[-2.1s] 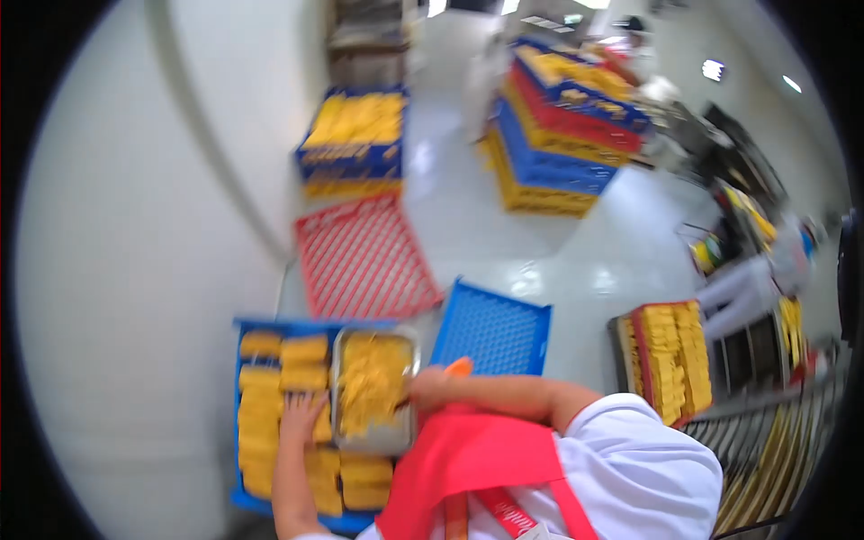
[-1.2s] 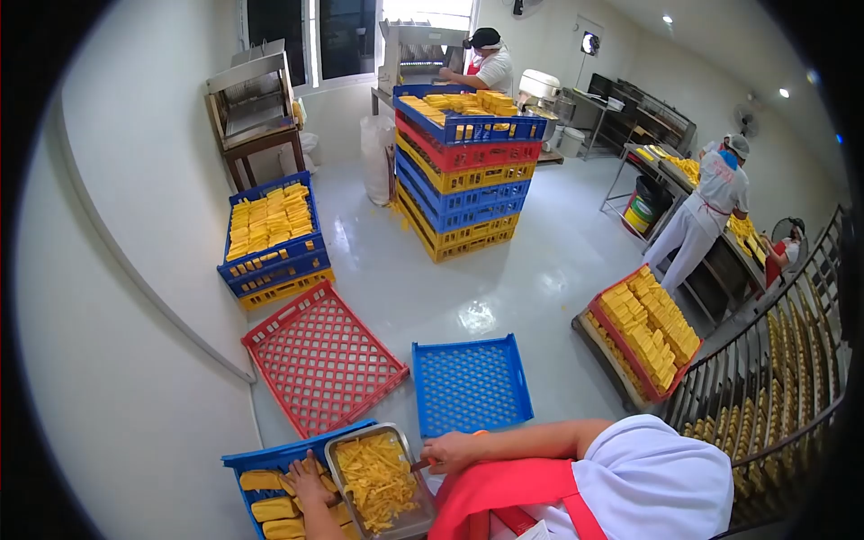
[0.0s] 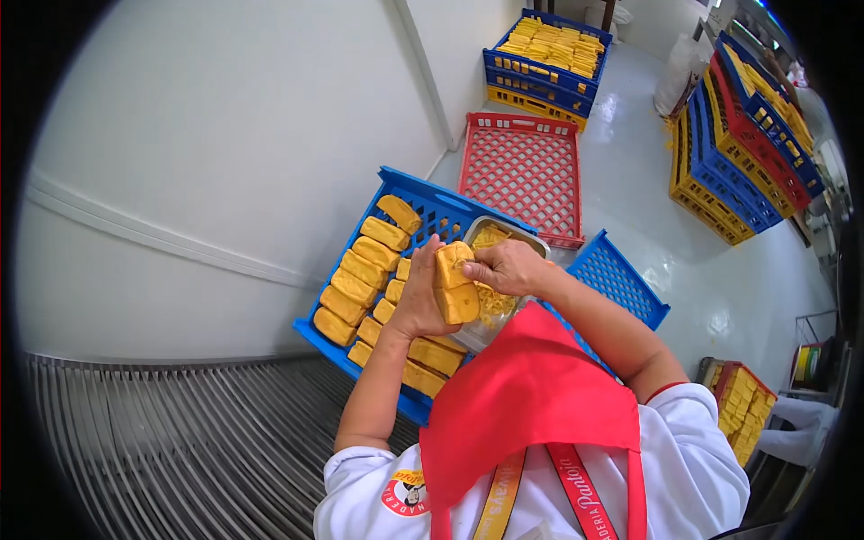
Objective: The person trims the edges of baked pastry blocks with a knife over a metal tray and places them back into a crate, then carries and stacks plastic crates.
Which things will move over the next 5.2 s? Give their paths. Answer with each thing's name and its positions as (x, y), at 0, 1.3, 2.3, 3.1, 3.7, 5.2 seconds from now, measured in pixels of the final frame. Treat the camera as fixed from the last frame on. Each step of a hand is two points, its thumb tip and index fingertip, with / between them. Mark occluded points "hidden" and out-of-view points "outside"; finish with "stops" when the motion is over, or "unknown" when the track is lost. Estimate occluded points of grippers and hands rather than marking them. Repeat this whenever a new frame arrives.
orange-handled knife: (491, 265) (483, 267) (503, 274) (494, 275) (497, 275) (553, 307)
yellow pastry block: (456, 281) (431, 277) (430, 292) (442, 289) (437, 276) (442, 236)
left hand: (467, 311)/(435, 238) (447, 295)/(426, 249) (403, 269)/(432, 267) (421, 260)/(458, 268) (405, 248)/(440, 255) (445, 263)/(467, 226)
right hand: (467, 267)/(482, 267) (454, 285)/(484, 279) (484, 274)/(506, 282) (454, 306)/(479, 289) (464, 310)/(482, 282) (539, 314)/(550, 316)

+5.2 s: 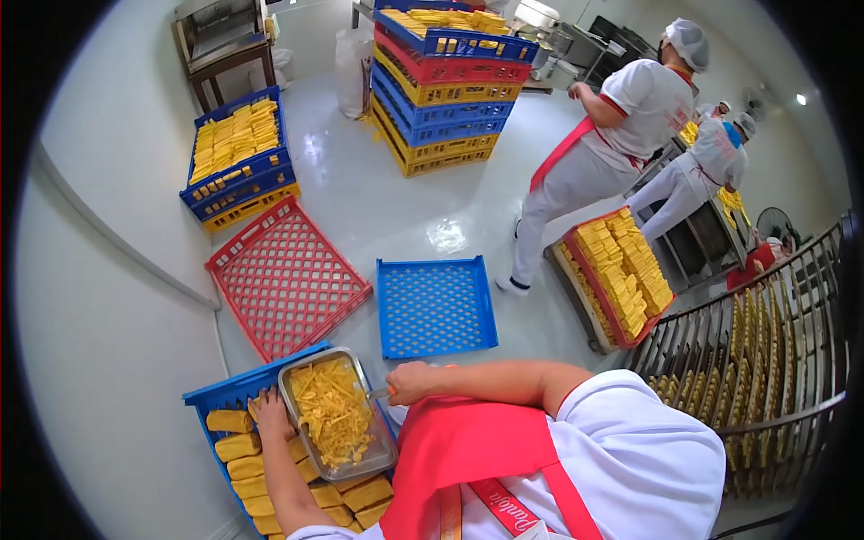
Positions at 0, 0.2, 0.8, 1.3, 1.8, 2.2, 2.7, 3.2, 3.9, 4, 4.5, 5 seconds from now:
orange-handled knife: (396, 387) (390, 386) (361, 396) (373, 393) (373, 395) (374, 406) (368, 404) (326, 457) (342, 458) (336, 443) (351, 442) (336, 440)
yellow pastry block: (290, 535) (290, 535) (290, 535) (290, 535) (290, 535) (290, 535) (283, 534) (308, 470) (309, 456) (310, 458) (317, 451) (320, 455)
left hand: (295, 431)/(278, 387) (295, 433)/(268, 389) (282, 468)/(269, 473) (285, 462)/(275, 467) (284, 465)/(278, 467) (283, 516)/(280, 510) (285, 529)/outside (317, 480)/(289, 487) (320, 460)/(297, 474) (317, 462)/(295, 476) (322, 463)/(297, 468) (330, 473)/(301, 471)
right hand: (392, 404)/(402, 394) (388, 401)/(397, 391) (362, 416)/(368, 402) (373, 407)/(379, 397) (374, 412)/(379, 401) (365, 428)/(374, 420) (346, 421)/(354, 401) (313, 468)/(331, 456) (324, 473)/(339, 464) (317, 455)/(334, 447) (312, 443)/(344, 451) (324, 449)/(341, 439)

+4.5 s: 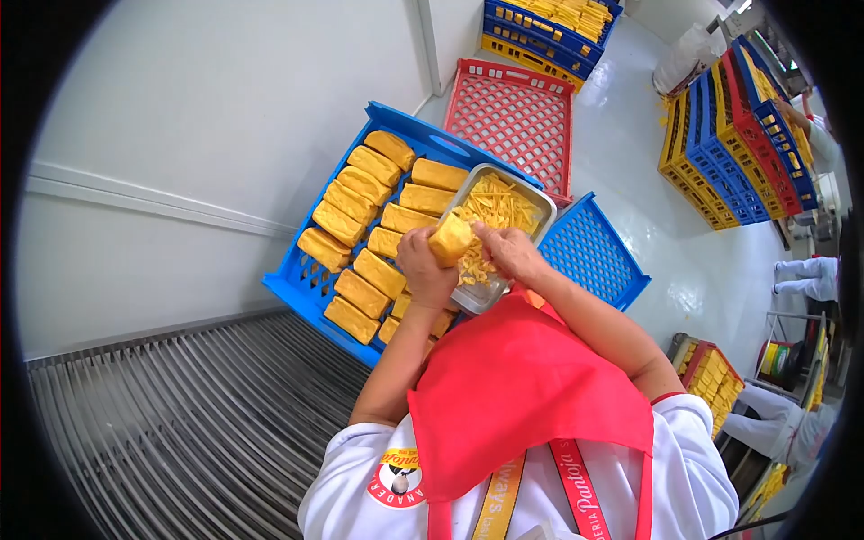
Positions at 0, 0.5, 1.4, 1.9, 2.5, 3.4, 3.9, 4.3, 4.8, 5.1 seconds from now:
orange-handled knife: (505, 261) (493, 247) (496, 252) (521, 240) (504, 257) (508, 251) (511, 258) (494, 255) (508, 255) (526, 254)
yellow pastry block: (451, 240) (444, 247) (451, 246) (444, 249) (456, 256) (458, 263) (440, 252) (452, 241) (461, 257) (312, 247)
left hand: (452, 251)/(434, 229) (442, 265)/(426, 236) (450, 261)/(435, 235) (455, 255)/(433, 233) (428, 232)/(451, 230) (460, 234)/(465, 244) (435, 218)/(441, 231) (422, 225)/(438, 235) (436, 237)/(438, 246) (329, 245)/(281, 247)
right hand: (479, 225)/(485, 261) (479, 240)/(493, 251) (477, 245)/(494, 259) (496, 223)/(512, 237) (478, 249)/(494, 258) (470, 266)/(489, 258) (476, 274)/(498, 265) (468, 250)/(485, 252) (493, 243)/(507, 250) (513, 243)/(526, 254)

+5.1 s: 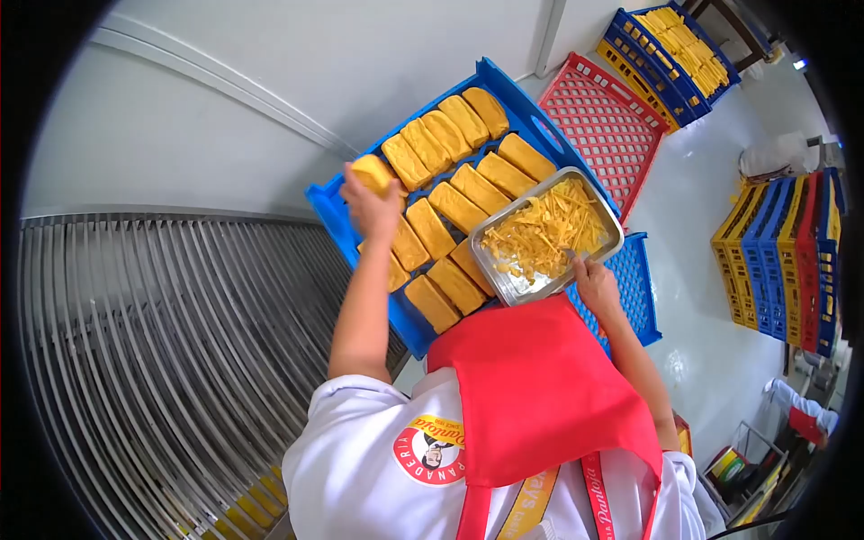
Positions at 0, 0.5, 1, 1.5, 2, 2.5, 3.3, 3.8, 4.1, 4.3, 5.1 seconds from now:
orange-handled knife: (583, 274) (579, 279) (580, 274) (583, 242) (585, 268) (591, 262) (589, 262) (576, 274) (574, 277) (577, 278) (572, 272)
yellow pastry block: (373, 177) (348, 208) stops
yellow pastry block: (381, 182) (381, 182) (411, 182) (530, 245) (531, 233) (532, 245) (522, 230) (524, 223) (527, 222) (522, 210) (539, 244)
left hand: (396, 183)/(344, 167) (388, 178)/(358, 171) (397, 161)/(412, 163) (535, 213)/(550, 231) (536, 207)/(554, 225) (536, 215)/(552, 233) (525, 206)/(508, 196) (531, 216)/(497, 199) (534, 221)/(496, 196) (534, 228)/(498, 184) (547, 251)/(545, 221)
right hand: (577, 258)/(581, 273) (569, 258)/(574, 274) (566, 253)/(569, 264) (544, 276)/(572, 240) (546, 273)/(569, 269) (563, 245)/(574, 255) (566, 257)/(582, 266) (549, 250)/(563, 263) (569, 234)/(552, 264) (568, 241)/(557, 275) (547, 253)/(562, 273)

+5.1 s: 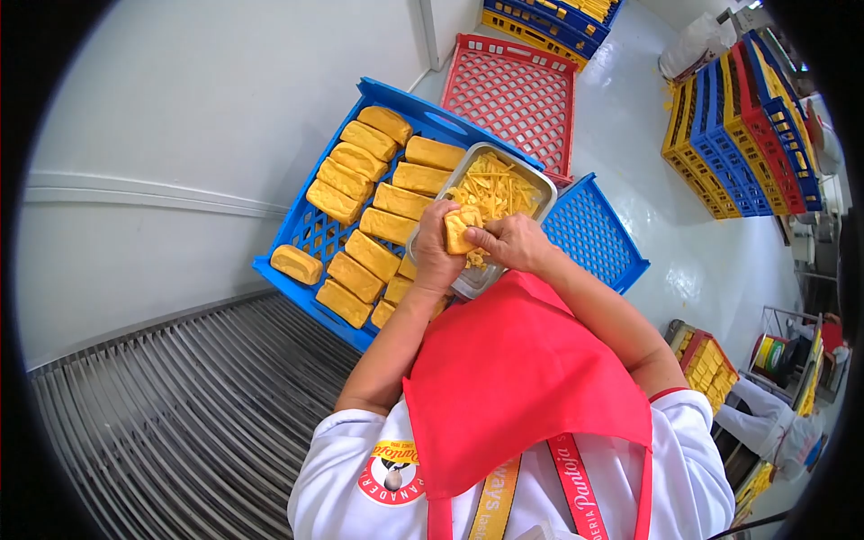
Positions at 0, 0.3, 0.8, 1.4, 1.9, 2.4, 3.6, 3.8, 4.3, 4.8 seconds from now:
orange-handled knife: (505, 243) (516, 245) (519, 248) (526, 247) (480, 211) (511, 222) (519, 217) (504, 224) (501, 227) (514, 219)
yellow pastry block: (462, 229) (452, 228) (307, 235) (307, 242) stops
yellow pastry block: (333, 202) (333, 202) (333, 202) (328, 207) (409, 205) (445, 212) (434, 208) (447, 213) (459, 221) (356, 191)
left hand: (472, 233)/(456, 207) (458, 233)/(445, 204) (315, 224)/(279, 228) (340, 197)/(310, 208) (383, 203)/(405, 191) (419, 197)/(442, 196) (439, 223)/(417, 193) (448, 229)/(435, 196) (455, 229)/(448, 199) (371, 202)/(323, 182)
right hand: (471, 236)/(497, 248) (490, 218)/(503, 248) (491, 242)/(510, 248) (503, 229)/(517, 241) (462, 204)/(474, 219) (477, 216)/(495, 226) (502, 206)/(515, 223) (489, 212)/(505, 233) (474, 219)/(492, 236) (491, 228)/(517, 227)

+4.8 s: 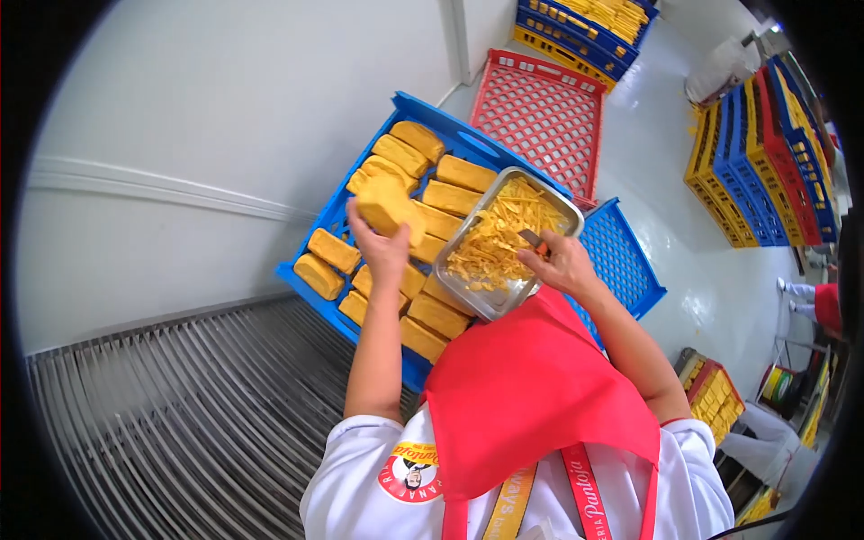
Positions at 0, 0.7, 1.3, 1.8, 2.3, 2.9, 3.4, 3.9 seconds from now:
orange-handled knife: (543, 250) (539, 268) (520, 234) (542, 249) (546, 265) (549, 271) (596, 285) (568, 266)
yellow pastry block: (389, 209) (355, 233) stops
yellow pastry block: (363, 184) (373, 194) (464, 222) (489, 224) (431, 224) (480, 226) (531, 248) (504, 249)
left hand: (403, 221)/(357, 198) (389, 186)/(360, 194) (446, 216)/(458, 211) (479, 223)/(491, 217) (425, 238)/(438, 213) (481, 240)/(513, 208) (546, 277)/(547, 220) (536, 285)/(506, 221)
right hand: (520, 257)/(545, 257) (522, 271)/(541, 277) (505, 225)/(518, 243) (516, 234)/(534, 258) (520, 258)/(531, 265) (532, 277)/(537, 282) (592, 252)/(573, 270) (543, 294)/(558, 270)

